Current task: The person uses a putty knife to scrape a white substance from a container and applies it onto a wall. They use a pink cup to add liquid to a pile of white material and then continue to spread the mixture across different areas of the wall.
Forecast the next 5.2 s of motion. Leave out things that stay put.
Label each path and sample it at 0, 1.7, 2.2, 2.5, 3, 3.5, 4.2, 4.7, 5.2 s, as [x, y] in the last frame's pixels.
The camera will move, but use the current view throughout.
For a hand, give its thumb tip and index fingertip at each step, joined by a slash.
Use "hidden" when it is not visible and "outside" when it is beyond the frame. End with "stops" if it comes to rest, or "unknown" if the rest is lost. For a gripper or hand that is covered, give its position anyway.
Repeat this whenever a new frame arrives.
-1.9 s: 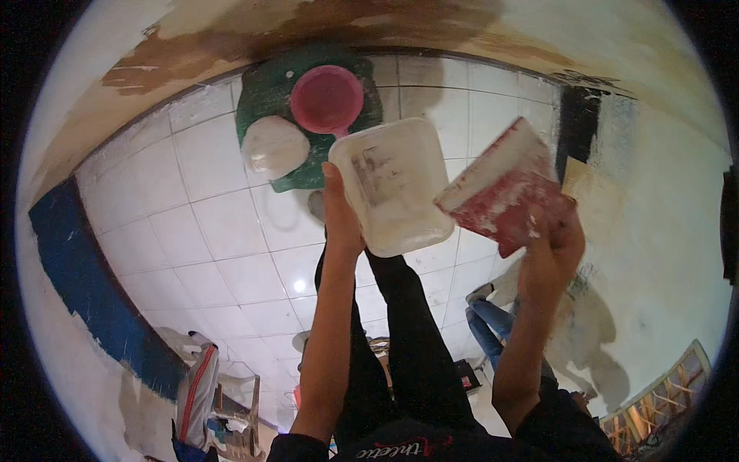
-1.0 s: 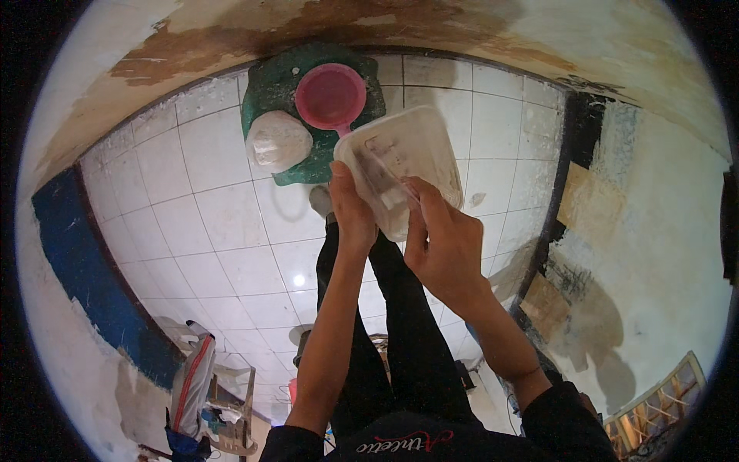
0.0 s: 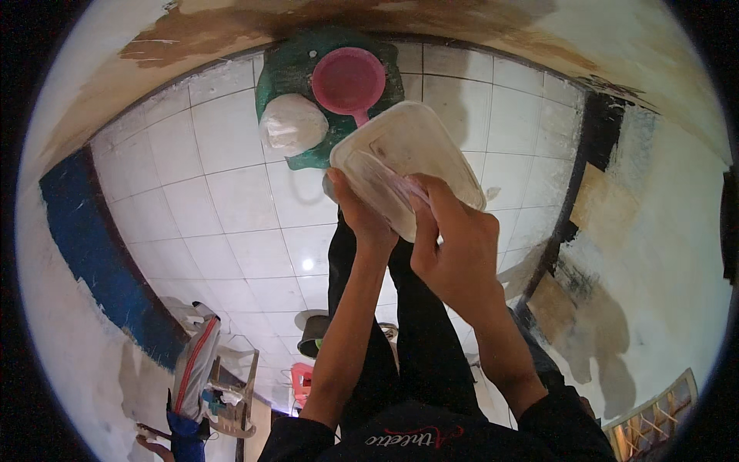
white plastic container: [406, 167] [375, 159] [396, 154] [414, 168] [422, 180] [420, 188] [400, 188] [415, 185] [398, 181]
red putty knife: [396, 185] [440, 191] [406, 180] [437, 173] [430, 178] [431, 193] [411, 193] [431, 191] [449, 185]
left hand: [329, 172]/[359, 142] [302, 194]/[326, 151] [318, 168]/[348, 134] [340, 148]/[390, 128] [354, 151]/[405, 137] [369, 160]/[404, 149] [341, 170]/[379, 150] [359, 166]/[390, 149] [337, 171]/[372, 146]
right hand: [416, 201]/[407, 178] [458, 204]/[446, 177] [433, 189]/[423, 164] [449, 176]/[447, 153] [442, 179]/[443, 160] [448, 180]/[441, 171] [427, 198]/[422, 182] [447, 178]/[437, 166] [474, 179]/[467, 165]

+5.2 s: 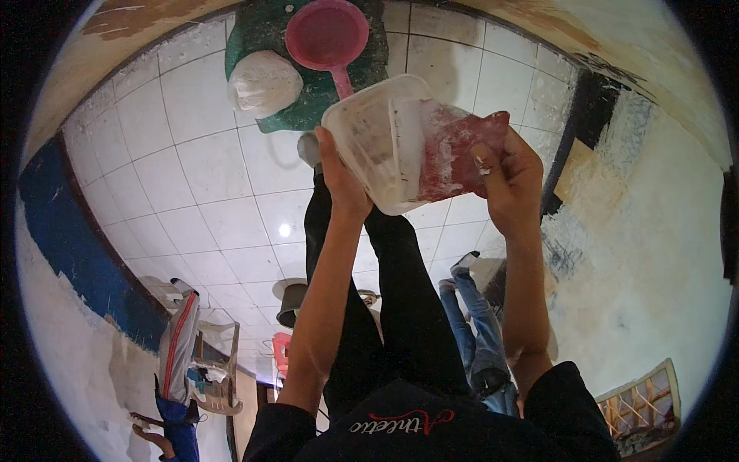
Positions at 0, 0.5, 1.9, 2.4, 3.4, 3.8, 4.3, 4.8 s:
white plastic container: [385, 143] [343, 150] [270, 206] [167, 280] [96, 253] [83, 219] [121, 229] [87, 241]
red putty knife: [445, 150] [513, 128] [661, 70] [707, 142] [669, 77] hidden hidden hidden
left hand: [315, 131]/[356, 104] [273, 149]/[307, 114] [210, 215]/[233, 174] [127, 309]/[141, 254] [43, 285]/[65, 206] [36, 281]/[60, 192] [67, 284]/[91, 202] [44, 295]/[60, 191]
right hand: [475, 146]/[467, 130] [547, 145]/[525, 124] [674, 90]/[666, 77] [711, 155]/[710, 145] [671, 80]/[660, 71] [690, 74]/[684, 63] unknown

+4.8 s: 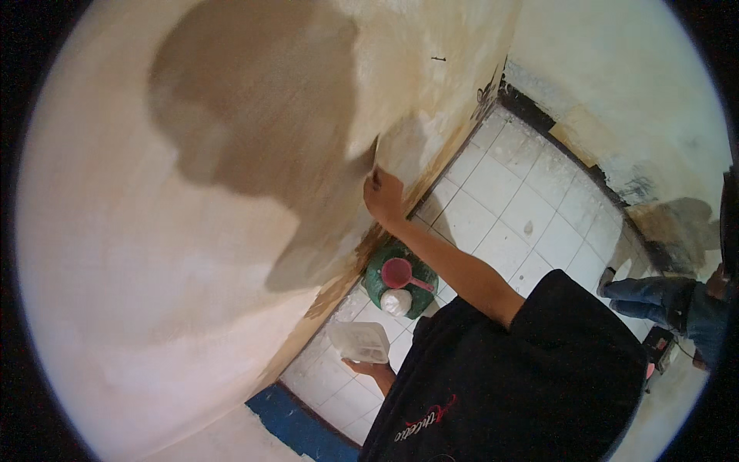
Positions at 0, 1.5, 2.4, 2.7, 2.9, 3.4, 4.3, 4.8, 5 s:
white plastic container: [359, 342] [361, 334] [339, 330] [351, 335] [369, 350] [379, 346] [423, 358] [431, 348] [432, 348]
red putty knife: [375, 159] [382, 264] hidden hidden [173, 234] [373, 375] [422, 307] [406, 305] [407, 303]
left hand: [342, 357]/[347, 335] [337, 343]/[344, 320] [314, 331]/[320, 309] [327, 339]/[334, 317] [340, 353]/[347, 331] [348, 348]/[359, 328] [415, 356]/[421, 344] [422, 350]/[425, 336] [423, 349]/[427, 335]
right hand: [374, 174]/[376, 173] [412, 281]/[401, 261] unknown

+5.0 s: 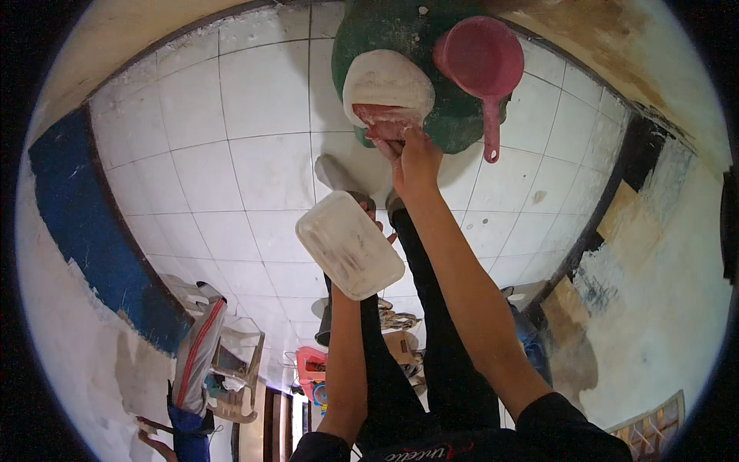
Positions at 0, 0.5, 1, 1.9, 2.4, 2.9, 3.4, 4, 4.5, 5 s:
white plastic container: [350, 245] [344, 239] [344, 237] [302, 176] [343, 144] [388, 158] [381, 171] [324, 210] [336, 219] [340, 227]
red putty knife: [388, 119] [387, 120] [386, 126] [411, 128] [412, 165] [366, 168] [395, 204] [395, 115] [394, 106] [393, 106]
left hand: [331, 232]/[359, 210] [315, 229]/[352, 200] [319, 224]/[351, 197] [264, 172]/[298, 141] [288, 139]/[314, 116] [327, 135]/[368, 123] [322, 154]/[354, 135] [297, 200]/[322, 175] [312, 205]/[336, 186] [321, 210]/[340, 194]
right hand: [406, 131]/[402, 121] [397, 134]/[398, 119] [400, 137]/[399, 125] [425, 151]/[421, 140] [440, 188]/[436, 174] [380, 196]/[387, 174] [414, 218]/[415, 201] [411, 129]/[410, 116] [407, 120]/[409, 107] [415, 113]/[413, 103]

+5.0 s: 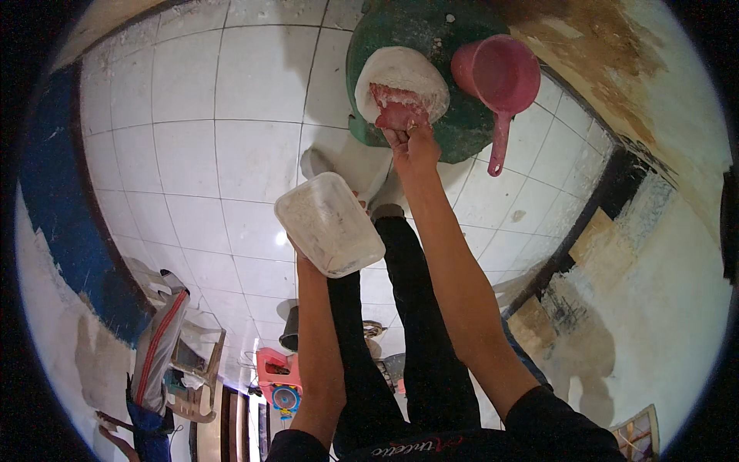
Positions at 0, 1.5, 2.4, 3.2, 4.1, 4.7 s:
white plastic container: [329, 224] [380, 138] [402, 182] [374, 148] [437, 140] [432, 140]
red putty knife: [398, 106] [437, 167] [435, 178] [400, 134] [463, 131] [459, 131]
pink cup with long handle: [499, 74] [499, 74] [499, 74] [516, 99] [561, 176] [558, 174]
left hand: [311, 203]/[333, 188] [314, 112]/[354, 96] [348, 152]/[384, 144] [332, 144]/[352, 124] [385, 121]/[405, 109] [374, 122]/[406, 110]
right hand: [420, 116]/[417, 106] [471, 188]/[468, 175] [480, 193]/[489, 175] [502, 160]/[497, 176] [507, 233]/[503, 246] [506, 228]/[502, 244]

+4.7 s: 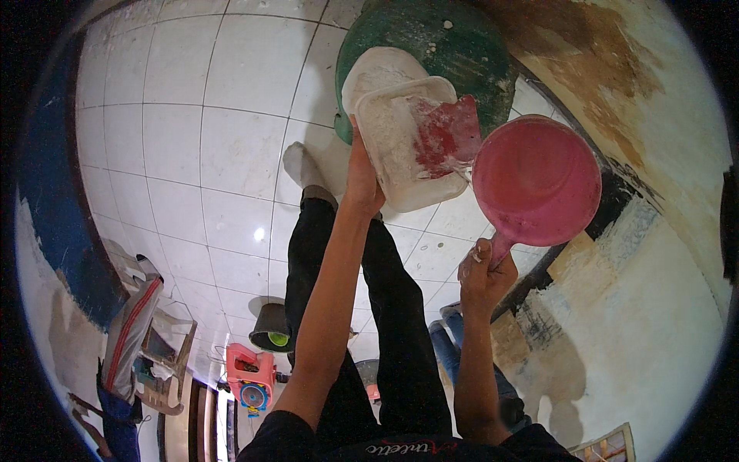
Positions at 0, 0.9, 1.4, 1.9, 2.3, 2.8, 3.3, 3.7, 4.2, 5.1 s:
white plastic container: [412, 143] [404, 148] [380, 180] [344, 281] [405, 354] hidden hidden hidden hidden hidden
red putty knife: [440, 136] [437, 144] [412, 183] [382, 280] [459, 348] hidden hidden hidden hidden hidden
pink cup with long handle: [536, 180] [537, 157] [520, 91] [562, 96] [687, 244] stops
left hand: [353, 120]/[389, 112] [348, 120]/[387, 116] [331, 145]/[356, 144] [273, 252]/[322, 228] [256, 354]/[363, 267] unknown
right hand: [482, 238]/[476, 255] [491, 237]/[480, 248] [487, 144]/[481, 156] [475, 148]/[470, 147] [520, 189]/[521, 174] unknown

